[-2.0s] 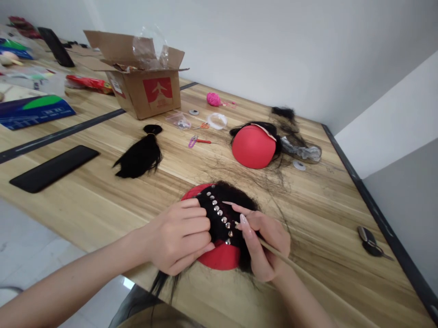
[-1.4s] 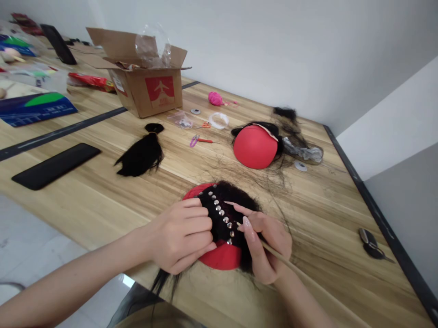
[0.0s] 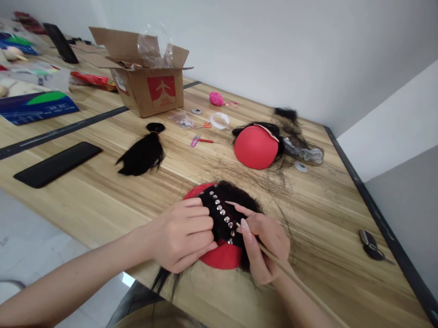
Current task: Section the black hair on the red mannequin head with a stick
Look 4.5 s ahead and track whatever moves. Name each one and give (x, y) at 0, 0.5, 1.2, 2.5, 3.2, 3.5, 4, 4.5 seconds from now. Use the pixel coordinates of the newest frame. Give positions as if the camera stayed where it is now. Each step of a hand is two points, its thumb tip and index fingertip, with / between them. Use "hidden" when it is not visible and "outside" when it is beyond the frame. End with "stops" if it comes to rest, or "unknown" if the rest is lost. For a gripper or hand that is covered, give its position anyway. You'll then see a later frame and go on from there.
long thin wooden stick: (294, 278) (294, 278) (325, 247) (304, 204) (300, 202) (299, 202) stops
left hand: (215, 242)/(208, 249) (215, 242)/(206, 249) (214, 241)/(207, 249) (227, 236)/(228, 233) (225, 237)/(225, 238) (224, 237)/(228, 234) (221, 233)/(225, 235) (227, 235)/(216, 243)
right hand: (245, 227)/(236, 239) (242, 229)/(235, 240) (254, 220)/(241, 234) (284, 198)/(258, 216) (283, 196)/(259, 215) stops

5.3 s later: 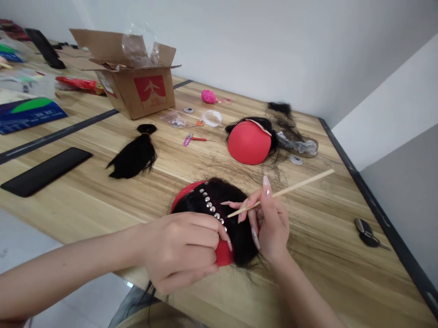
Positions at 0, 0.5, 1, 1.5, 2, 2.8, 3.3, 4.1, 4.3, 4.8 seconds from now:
long thin wooden stick: (281, 193) (284, 196) (278, 196) (278, 189) (276, 186) (272, 183) (265, 182) (277, 193) (279, 195) (268, 190)
left hand: (214, 261)/(198, 283) (213, 256)/(202, 272) (215, 259)/(199, 274) (222, 262)/(199, 278) (224, 265)/(201, 279) (222, 265)/(196, 283) (220, 268)/(194, 283) (209, 274)/(191, 289) (208, 272)/(194, 283) (210, 267)/(198, 280)
right hand: (269, 186)/(247, 209) (262, 192)/(249, 212) (261, 191)/(249, 212) (265, 186)/(246, 209) (254, 187)/(244, 209) (248, 186)/(242, 208) (242, 183)/(241, 204) (252, 191)/(239, 213) (252, 194)/(238, 215) (250, 191)/(246, 208)

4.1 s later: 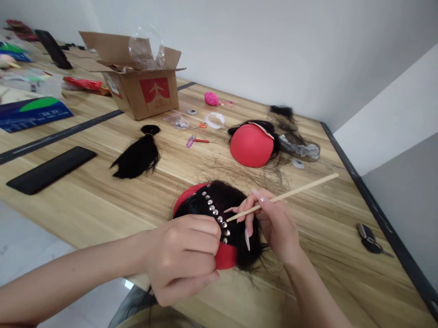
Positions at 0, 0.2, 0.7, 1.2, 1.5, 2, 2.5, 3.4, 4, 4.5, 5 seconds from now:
long thin wooden stick: (282, 197) (284, 199) (273, 194) (289, 192) (293, 191) (276, 192) (359, 193) (310, 226) (307, 221) (331, 208) (325, 242)
left hand: (214, 275)/(197, 290) (214, 273)/(200, 285) (215, 269)/(203, 281) (216, 268)/(206, 279) (215, 261)/(206, 275) (215, 262)/(210, 272) (216, 257)/(217, 256) (208, 253)/(210, 255) (214, 265)/(212, 270) (218, 262)/(204, 269) (214, 259)/(199, 267)
right hand: (257, 194)/(243, 216) (257, 197)/(243, 218) (256, 194)/(251, 210) (261, 195)/(264, 211) (269, 190)/(262, 207) (272, 181)/(267, 194) (297, 173)/(295, 181) (260, 199)/(260, 215) (263, 194)/(256, 207) (278, 195)/(272, 224) (241, 215)/(243, 230)

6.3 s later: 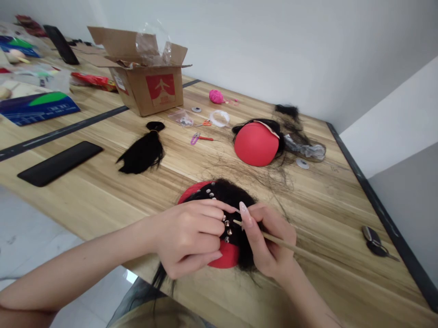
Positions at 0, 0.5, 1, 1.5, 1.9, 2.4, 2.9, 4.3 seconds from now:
long thin wooden stick: (315, 258) (311, 207) (305, 204) (299, 199) (294, 198) (288, 199) (287, 198) (281, 194)
left hand: (220, 254)/(203, 262) (226, 238)/(216, 245) (233, 230)/(218, 236) (226, 231)/(222, 235) (221, 234)/(218, 235) (219, 236)/(217, 236) (213, 240)/(214, 240) (224, 267)/(201, 279)
right hand: (245, 218)/(244, 232) (257, 201)/(251, 223) (275, 195)/(253, 217) (271, 190)/(256, 214) (270, 192)/(257, 213) (269, 191)/(257, 212) (269, 190)/(259, 212) (262, 187)/(254, 210)

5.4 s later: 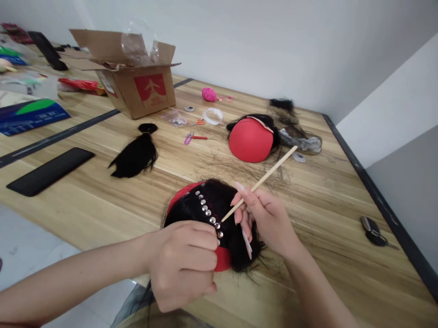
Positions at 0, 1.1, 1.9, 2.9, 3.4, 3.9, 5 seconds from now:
long thin wooden stick: (259, 183) (256, 184) (258, 185) (279, 251) (279, 265) (273, 279) (273, 265)
left hand: (222, 286)/(190, 281) (223, 282)/(191, 279) (221, 277)/(192, 279) (217, 273)/(193, 275) (217, 272)/(191, 273) stops
right hand: (238, 187)/(233, 206) (235, 184)/(237, 206) (238, 184)/(238, 207) (256, 236)/(247, 238) (257, 245)/(253, 238) (247, 255)/(245, 248) (257, 253)/(252, 240)

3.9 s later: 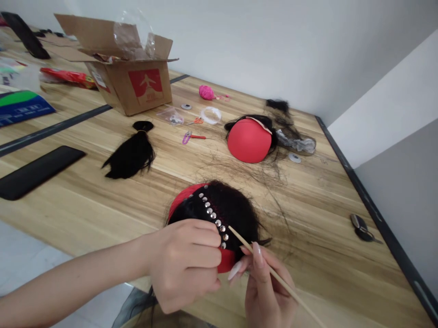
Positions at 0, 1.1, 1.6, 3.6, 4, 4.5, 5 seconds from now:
long thin wooden stick: (279, 279) (278, 266) (282, 266) (283, 245) (332, 276) (267, 261) (288, 256)
left hand: (226, 276)/(197, 275) (226, 276)/(196, 275) (222, 280)/(196, 282) (223, 265)/(200, 275) (221, 264)/(201, 275) (213, 255)/(208, 253) unknown
right hand: (252, 256)/(251, 249) (262, 254)/(257, 241) (261, 252)/(252, 241) (281, 235)/(276, 230) (323, 241)/(314, 238) (237, 225)/(236, 226) (258, 218)/(260, 223)

